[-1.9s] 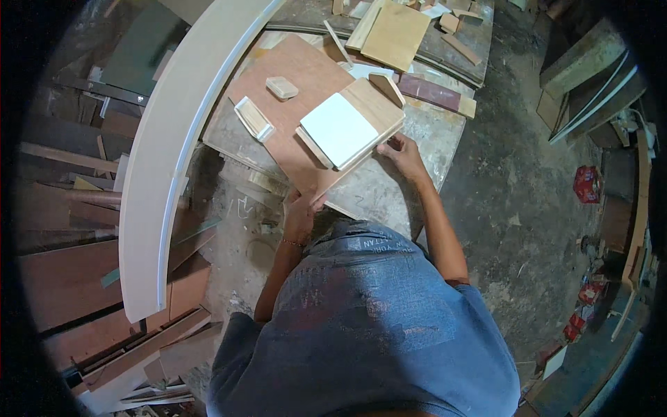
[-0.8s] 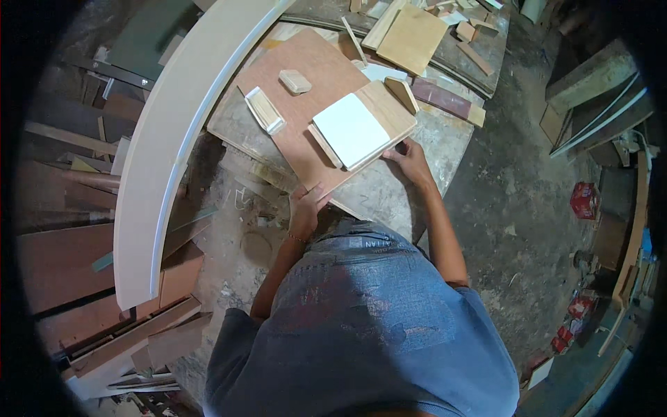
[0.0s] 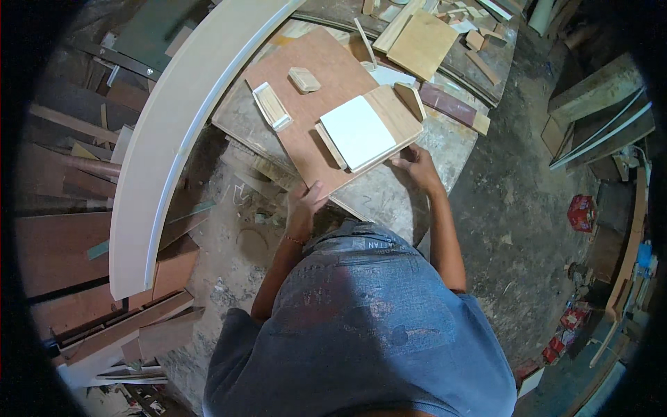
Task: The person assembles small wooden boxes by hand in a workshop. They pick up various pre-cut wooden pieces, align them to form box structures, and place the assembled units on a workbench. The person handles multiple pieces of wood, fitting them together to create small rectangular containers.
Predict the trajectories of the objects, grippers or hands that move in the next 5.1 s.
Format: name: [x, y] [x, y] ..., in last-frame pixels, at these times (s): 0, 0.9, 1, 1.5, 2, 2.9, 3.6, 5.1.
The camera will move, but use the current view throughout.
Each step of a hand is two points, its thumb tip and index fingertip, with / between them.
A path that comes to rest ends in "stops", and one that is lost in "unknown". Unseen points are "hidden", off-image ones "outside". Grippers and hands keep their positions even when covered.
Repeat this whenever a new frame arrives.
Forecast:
left hand: [315, 185]/[314, 182] [332, 146]/[330, 134] [332, 146]/[329, 134] [331, 147]/[326, 136] [318, 180]/[321, 178] [322, 184]/[325, 178] [311, 183]/[314, 182] [307, 180]/[311, 173]
right hand: [397, 158]/[398, 145] [413, 122]/[410, 120] [414, 123]/[412, 122] [420, 121]/[416, 124] [396, 163]/[405, 133] [395, 166]/[398, 147] [404, 155]/[406, 141] [391, 157]/[424, 142]

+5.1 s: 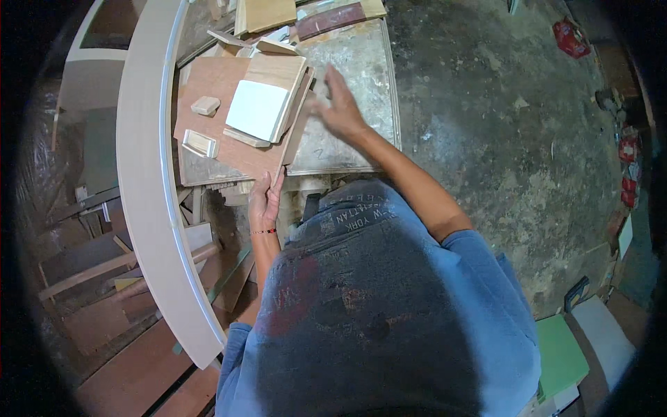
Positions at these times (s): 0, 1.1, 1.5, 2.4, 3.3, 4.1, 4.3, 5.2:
left hand: [264, 174]/[267, 166] [245, 122]/[239, 117] [244, 122]/[240, 117] [235, 123]/[236, 116] [232, 127]/[237, 119] [201, 136]/[204, 126] [188, 135]/[189, 126] [187, 127]/[176, 128]
right hand: [311, 102]/[330, 66] [307, 55]/[311, 53] [309, 62]/[316, 50] [270, 106]/[267, 80] [286, 92]/[283, 83] [232, 54]/[240, 43] [233, 40]/[238, 32] [231, 32]/[231, 26]

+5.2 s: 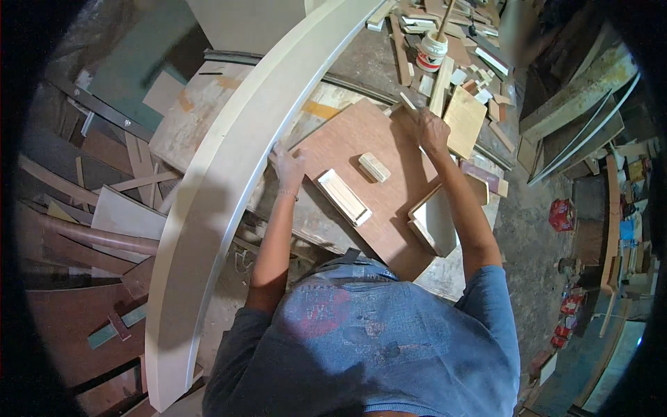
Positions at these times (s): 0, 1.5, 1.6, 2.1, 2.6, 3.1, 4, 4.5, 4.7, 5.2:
open plywood box with brown top: [411, 117] [399, 119] [395, 116] [397, 117] [396, 123] [396, 122] [398, 131] [392, 135] stops
left hand: [302, 149]/[289, 138] [335, 134]/[328, 120] [345, 113]/[341, 104] [387, 94]/[387, 89] [388, 102]/[387, 94] [386, 100]/[386, 95] [378, 95]/[384, 102] [361, 117]/[367, 110] [369, 143]/[370, 123] [370, 138]/[366, 123]
right hand: [424, 121]/[427, 116] [412, 115]/[412, 109] [407, 121]/[407, 114] [404, 131]/[404, 122] [427, 118]/[430, 126] [425, 118]/[424, 129] [427, 149]/[426, 140] [423, 160]/[423, 148] [417, 164]/[417, 152] [408, 168]/[411, 152]

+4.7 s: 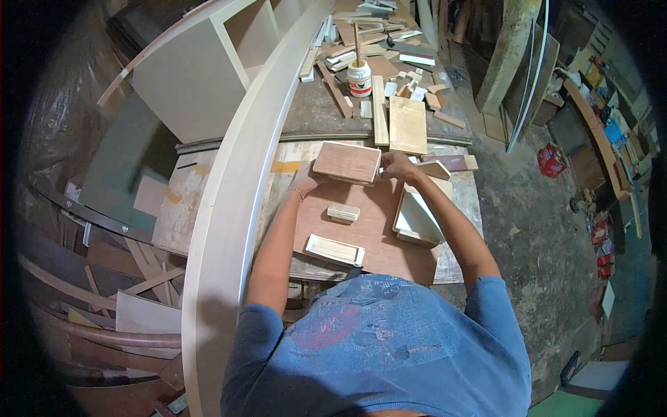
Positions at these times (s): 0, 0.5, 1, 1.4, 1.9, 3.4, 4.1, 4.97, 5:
bed-shaped wooden box with white top: [420, 208] [420, 208] [420, 208] [420, 208] [426, 208] [329, 237] stops
small wooden block piece: [343, 213] [343, 213] [343, 213] [343, 213] [343, 213] [339, 213] [359, 215] [444, 220] [443, 220]
left hand: [331, 180]/[325, 163] [330, 176]/[323, 165] [328, 175]/[322, 160] [325, 201]/[325, 196] [406, 216]/[388, 207] [343, 253]/[323, 267] [381, 263]/[368, 257] [349, 264]/[341, 253] [349, 264]/[340, 255]
right hand: [377, 179]/[374, 168] [373, 186]/[370, 171] [384, 176]/[381, 160] [464, 185]/[460, 184] [455, 189]/[442, 188] [350, 231]/[347, 211] [370, 223]/[360, 208] [441, 201]/[434, 206] [440, 200]/[432, 205]

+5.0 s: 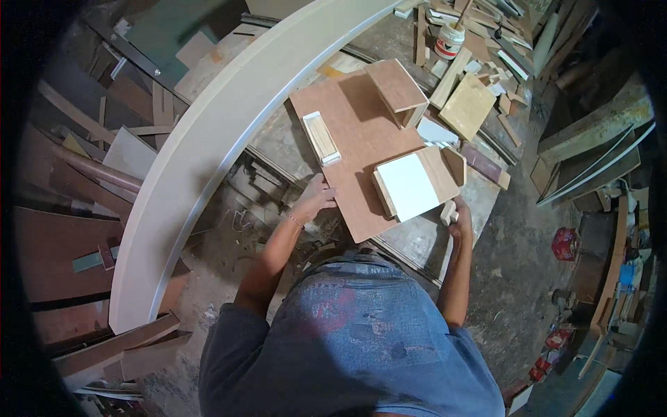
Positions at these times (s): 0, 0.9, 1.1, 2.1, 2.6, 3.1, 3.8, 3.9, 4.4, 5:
reddish plywood base board: [367, 151] [373, 170] [368, 165] [347, 116] [343, 109] [327, 120] [302, 139] [300, 138] [300, 140] [297, 136]
small wooden block piece: [449, 213] [438, 258] [428, 261] [371, 232] [361, 229] [376, 228] [391, 213] [395, 210] [392, 202] [383, 204]
left hand: [341, 190]/[339, 177] [331, 210]/[328, 188] [319, 197]/[318, 175] [294, 128]/[298, 120] [271, 145]/[264, 134] [300, 186]/[310, 181] [288, 161]/[309, 149] [292, 161]/[308, 150] [309, 160]/[309, 150] [306, 159]/[307, 149]
right hand: [458, 192]/[448, 192] [434, 239]/[432, 237] [424, 242]/[421, 240] [369, 208]/[365, 208] [361, 206]/[357, 204] [373, 202]/[375, 205] [373, 184]/[370, 185] [375, 182]/[371, 183] [373, 178]/[364, 178] [368, 184]/[360, 181]

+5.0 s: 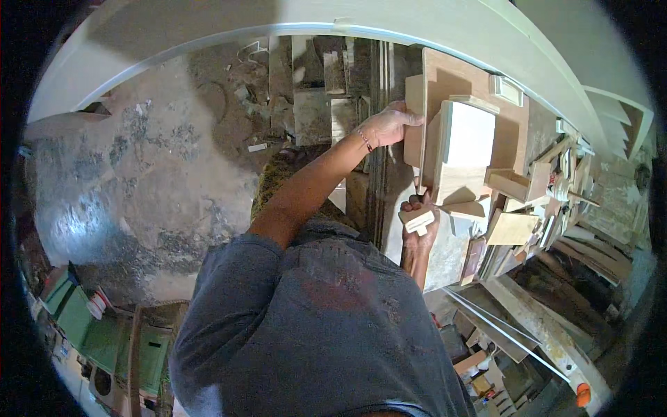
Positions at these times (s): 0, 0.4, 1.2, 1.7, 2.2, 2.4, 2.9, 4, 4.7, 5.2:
reddish plywood base board: [471, 123] [476, 122] [487, 133] [521, 159] [538, 166] [573, 186] stops
bed-shaped wooden box with white top: [465, 154] [465, 154] [465, 154] [465, 154] [465, 154] [465, 154] [463, 150] [474, 160] [470, 127] [477, 123]
small wooden block piece: [417, 220] [414, 219] [400, 212] [433, 219] [454, 199] [448, 215] [436, 222] [508, 205] [434, 199] [459, 188]
left hand: [421, 118]/[428, 109] [420, 118]/[425, 108] [413, 103]/[398, 90] [423, 65]/[406, 68] [417, 61]/[412, 60] [398, 64]/[391, 60] [417, 117]/[390, 141] [409, 123]/[417, 117] [425, 150]/[427, 136] [436, 155]/[437, 163]
right hand: [431, 199]/[426, 185] [428, 197]/[419, 183] [414, 192]/[410, 193] [452, 201]/[448, 192] [476, 185]/[473, 176] [473, 195]/[465, 187] [473, 202]/[454, 189] [531, 162]/[509, 162] [459, 160]/[450, 152] [469, 162]/[471, 142]

